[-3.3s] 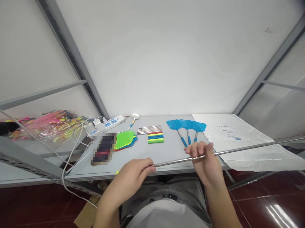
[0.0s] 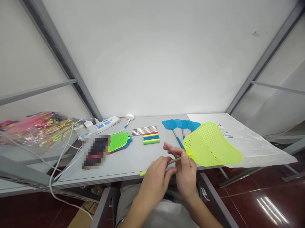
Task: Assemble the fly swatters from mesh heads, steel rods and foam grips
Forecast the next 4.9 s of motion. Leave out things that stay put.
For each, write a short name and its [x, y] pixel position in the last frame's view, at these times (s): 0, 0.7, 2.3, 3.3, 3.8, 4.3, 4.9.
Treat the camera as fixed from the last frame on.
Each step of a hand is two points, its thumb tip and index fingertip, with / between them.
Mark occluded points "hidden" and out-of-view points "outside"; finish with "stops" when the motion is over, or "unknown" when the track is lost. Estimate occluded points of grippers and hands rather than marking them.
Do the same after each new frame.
yellow telescopic fly swatter: [187, 156] [189, 150] [183, 131] [179, 132] stops
left hand: [173, 168]/[174, 163] [156, 159]/[156, 163] [178, 149]/[182, 157] unknown
right hand: [183, 153]/[171, 150] [205, 141]/[202, 134] [177, 143]/[174, 141] [179, 132]/[179, 133] [179, 135]/[180, 135] [178, 133]/[179, 133] [146, 127]/[148, 128]

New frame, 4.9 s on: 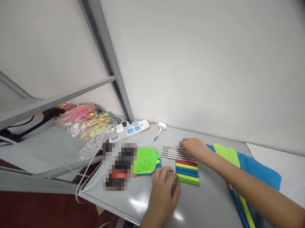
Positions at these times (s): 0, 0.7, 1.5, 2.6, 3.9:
yellow mesh head: hidden hidden hidden [188, 166] outside
telescopic steel rod: hidden hidden [174, 168] [212, 183] outside
yellow foam grip: [188, 178] [188, 178] [188, 178] [188, 178] [194, 188]
green foam grip: [188, 182] [188, 182] [188, 182] [188, 182] [191, 200]
left hand: [176, 182]/[180, 179] [179, 185]/[181, 182] [174, 183]/[173, 182] [148, 172]/[151, 167] [192, 205]/[193, 204]
right hand: [183, 148]/[184, 149] [181, 152]/[184, 150] [177, 170]/[178, 174] [210, 173]/[202, 167] outside

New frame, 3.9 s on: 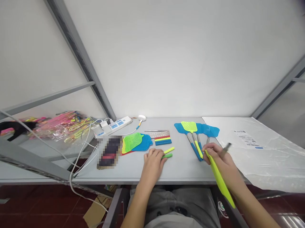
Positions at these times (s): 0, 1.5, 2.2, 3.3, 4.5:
yellow mesh head: [221, 181] [189, 182] [168, 157] [174, 162] [174, 162]
telescopic steel rod: [222, 153] [181, 149] [181, 140] [201, 160] [198, 178]
yellow foam grip: [168, 151] [146, 154] [149, 160] [168, 166] [174, 181]
green foam grip: [165, 156] [163, 146] stops
left hand: [165, 157]/[165, 157] [148, 152]/[153, 157] [154, 154]/[156, 159] [172, 168]/[174, 163] [152, 153]/[172, 152]
right hand: [207, 149]/[203, 152] [171, 153]/[173, 162] [173, 143]/[178, 149] [199, 152]/[186, 161] [224, 156]/[215, 167]

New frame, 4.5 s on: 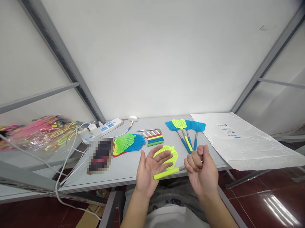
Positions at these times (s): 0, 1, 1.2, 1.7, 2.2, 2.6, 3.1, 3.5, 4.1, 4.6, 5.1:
yellow mesh head: [166, 156] [166, 156] [166, 156] [166, 156] [166, 156] [166, 156] [166, 156] [168, 161] [196, 148] [199, 148] [196, 146]
telescopic steel rod: [187, 167] [185, 172] [185, 172] [192, 163] [194, 162] [188, 162] [157, 154] [136, 155] [156, 158] [164, 161] [164, 161]
yellow foam grip: [166, 174] [167, 177] [167, 179] [179, 168] [182, 165] [176, 167] [153, 156] hidden hidden hidden hidden
left hand: [145, 150]/[163, 147] [143, 155]/[163, 159] [144, 155]/[163, 160] [166, 158]/[169, 165] [173, 171]/[170, 179] [168, 171]/[163, 180] [151, 162]/[154, 168] [135, 157]/[138, 156] [153, 162]/[156, 160] [160, 165]/[162, 161] [161, 165]/[164, 160]
right hand: [207, 145]/[200, 155] [201, 151]/[194, 165] [200, 152]/[194, 166] [207, 143]/[204, 151] [208, 142]/[209, 151] [202, 143]/[202, 150] [166, 155]/[165, 146] [171, 178]/[163, 157] [200, 147]/[197, 145] [201, 149]/[199, 144] [193, 148]/[192, 150]

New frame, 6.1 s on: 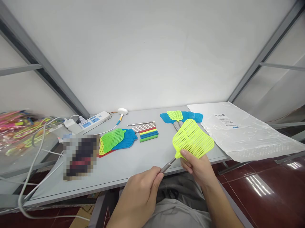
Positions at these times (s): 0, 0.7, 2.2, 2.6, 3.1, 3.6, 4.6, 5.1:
yellow mesh head: [193, 140] [192, 140] [197, 139] [199, 138] [225, 127] [260, 129] hidden hidden
telescopic steel rod: [163, 170] [163, 165] [159, 171] [163, 167] [163, 161] [175, 153] [201, 153] [192, 152]
yellow foam grip: hidden hidden hidden hidden [118, 186] [119, 170] [107, 162] [94, 166]
left hand: [160, 176]/[161, 185] [162, 170]/[163, 173] [156, 174]/[152, 186] [159, 173]/[156, 183] [154, 169]/[154, 174] [148, 162]/[148, 164] [137, 158]/[139, 158] [125, 162]/[127, 161]
right hand: [181, 150]/[187, 157] [179, 150]/[183, 159] [178, 153]/[179, 159] [162, 164]/[161, 169] [192, 143]/[188, 145] [189, 146]/[182, 149] [184, 148]/[176, 153] [204, 145]/[197, 150]

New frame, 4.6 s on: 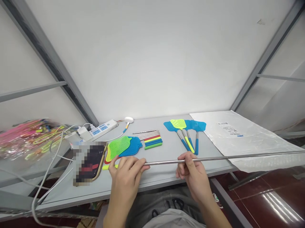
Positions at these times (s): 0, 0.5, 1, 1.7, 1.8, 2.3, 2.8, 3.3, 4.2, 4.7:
yellow mesh head: hidden hidden [298, 137] [284, 135] [280, 135] [271, 134] [246, 147] [214, 157] [213, 148] [199, 122]
telescopic steel rod: [205, 160] [196, 159] [185, 154] [192, 154] [194, 154] [194, 158] [172, 158] [167, 165] [177, 161] [184, 153]
yellow foam grip: [117, 166] [106, 169] [93, 167] [123, 168] [129, 168] [151, 172] [131, 165] [147, 169] [161, 166] [176, 169]
left hand: [144, 164]/[145, 164] [132, 167]/[134, 167] [115, 162]/[118, 162] [138, 167]/[134, 167] [144, 167]/[139, 168] [165, 170]/[159, 173] [143, 164]/[141, 165] [157, 168]/[153, 168] [158, 171]/[158, 169] [174, 174]/[171, 188]
right hand: [187, 154]/[180, 159] [207, 152]/[200, 156] [230, 142]/[224, 146] [216, 144]/[210, 150] [206, 147]/[200, 152] [181, 161]/[173, 161] [231, 142]/[219, 145] [201, 153]/[189, 146] [195, 148]/[188, 151] [179, 156]/[174, 157]

